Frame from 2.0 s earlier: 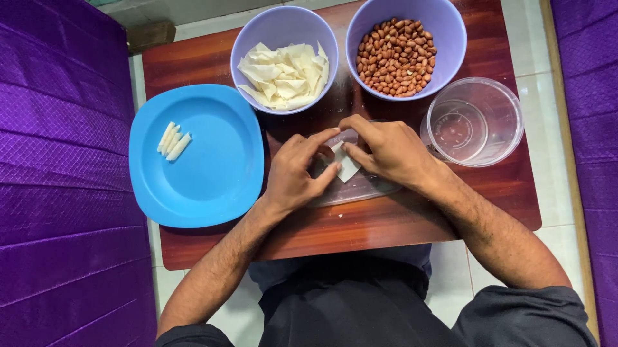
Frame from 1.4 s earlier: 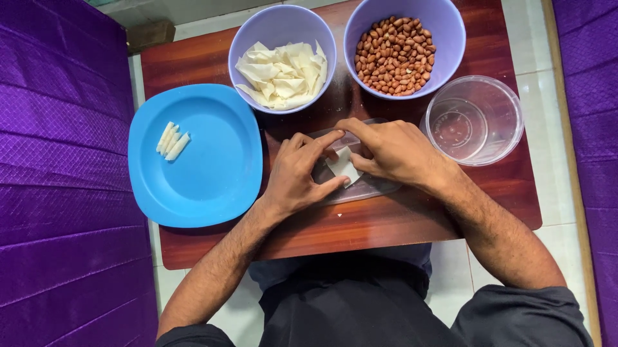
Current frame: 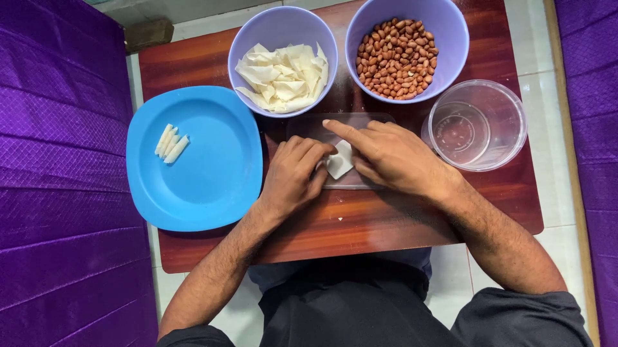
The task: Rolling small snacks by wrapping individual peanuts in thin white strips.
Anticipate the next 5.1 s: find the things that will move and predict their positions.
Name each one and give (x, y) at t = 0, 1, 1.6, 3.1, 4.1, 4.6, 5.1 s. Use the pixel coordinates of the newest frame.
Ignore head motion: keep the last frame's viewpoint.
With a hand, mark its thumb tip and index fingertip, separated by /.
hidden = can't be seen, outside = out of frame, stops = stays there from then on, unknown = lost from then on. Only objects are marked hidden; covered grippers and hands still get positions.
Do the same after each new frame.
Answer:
thin white pastry wrapper: (339, 160) (341, 167) (344, 174) (338, 175) (340, 174) (340, 174) (339, 167)
clear rectangular plastic lid: (340, 151) (345, 168) stops
left hand: (321, 165)/(332, 153) (327, 155)/(327, 151) (337, 174)/(338, 157) (353, 181)/(356, 175) (389, 62)/(403, 52) (366, 73)/(370, 62) (332, 182)/(324, 177)
right hand: (359, 158)/(328, 120) (354, 173)/(322, 132) (355, 168)/(322, 129) (388, 73)/(392, 68) (433, 55)/(432, 60) (394, 61)/(397, 68) (343, 153)/(346, 143)

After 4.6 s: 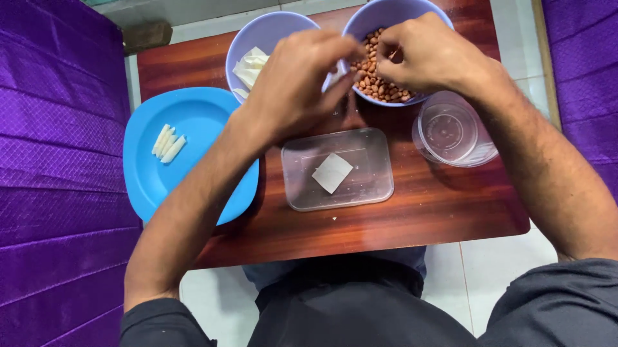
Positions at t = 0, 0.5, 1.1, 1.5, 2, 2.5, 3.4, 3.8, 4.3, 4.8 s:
thin white pastry wrapper: (332, 173) (331, 167) (331, 155) stops
left hand: (357, 74)/(360, 63) (325, 181)/(317, 176) (324, 172)/(325, 169) stops
right hand: (384, 64)/(387, 70) (334, 152)/(337, 142) (337, 174)/(337, 170) stops

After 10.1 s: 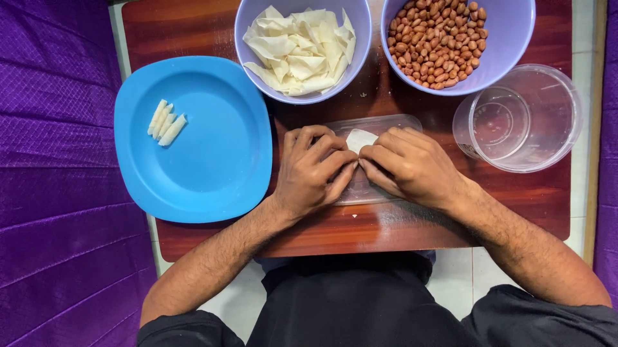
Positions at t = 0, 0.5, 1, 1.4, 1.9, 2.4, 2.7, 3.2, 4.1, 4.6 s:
thin white pastry wrapper: (360, 143) (359, 143) (359, 145) (358, 145) (357, 148) (360, 153) stops

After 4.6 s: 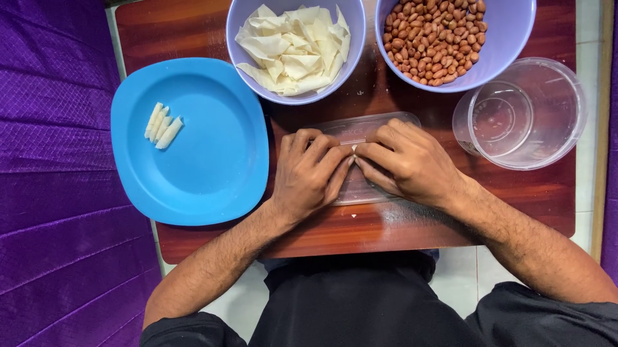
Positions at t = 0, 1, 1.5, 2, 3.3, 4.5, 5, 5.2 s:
thin white pastry wrapper: (353, 153) (360, 160) (364, 169) (370, 166) (365, 147) (372, 143) stops
left hand: (350, 156)/(350, 153) (357, 163)/(355, 158) (353, 171)/(351, 160) (364, 173)/(362, 163) (362, 142)/(362, 132) (373, 151)/(376, 140) (370, 149)/(374, 144) (369, 148)/(370, 142)
right hand: (359, 157)/(363, 152) (364, 159)/(363, 153) (364, 176)/(354, 163) (369, 168)/(362, 163) (371, 145)/(365, 141) (378, 146)/(371, 141) (373, 151)/(371, 141) (372, 155)/(370, 139)

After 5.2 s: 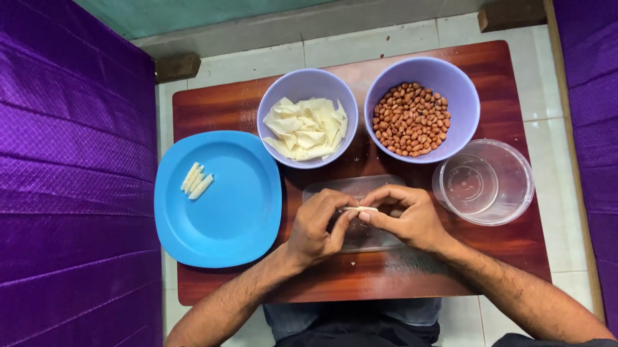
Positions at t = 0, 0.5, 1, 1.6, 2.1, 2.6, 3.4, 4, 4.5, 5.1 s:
left hand: (356, 211)/(357, 206) (353, 217)/(353, 214) (356, 217)/(353, 213) (344, 212)/(341, 207) (350, 215)/(346, 210) (353, 218)/(347, 212) (350, 216)/(347, 211) (348, 214)/(346, 209) (348, 213)/(346, 208) (346, 211)/(344, 205)
right hand: (362, 215)/(362, 202) (359, 219)/(359, 209) (358, 219)/(357, 197) (351, 208)/(353, 185) (358, 211)/(358, 195) (360, 207)/(361, 193) (356, 210)/(356, 192) (355, 212)/(357, 190) (356, 208)/(359, 192) (351, 209)/(351, 202)

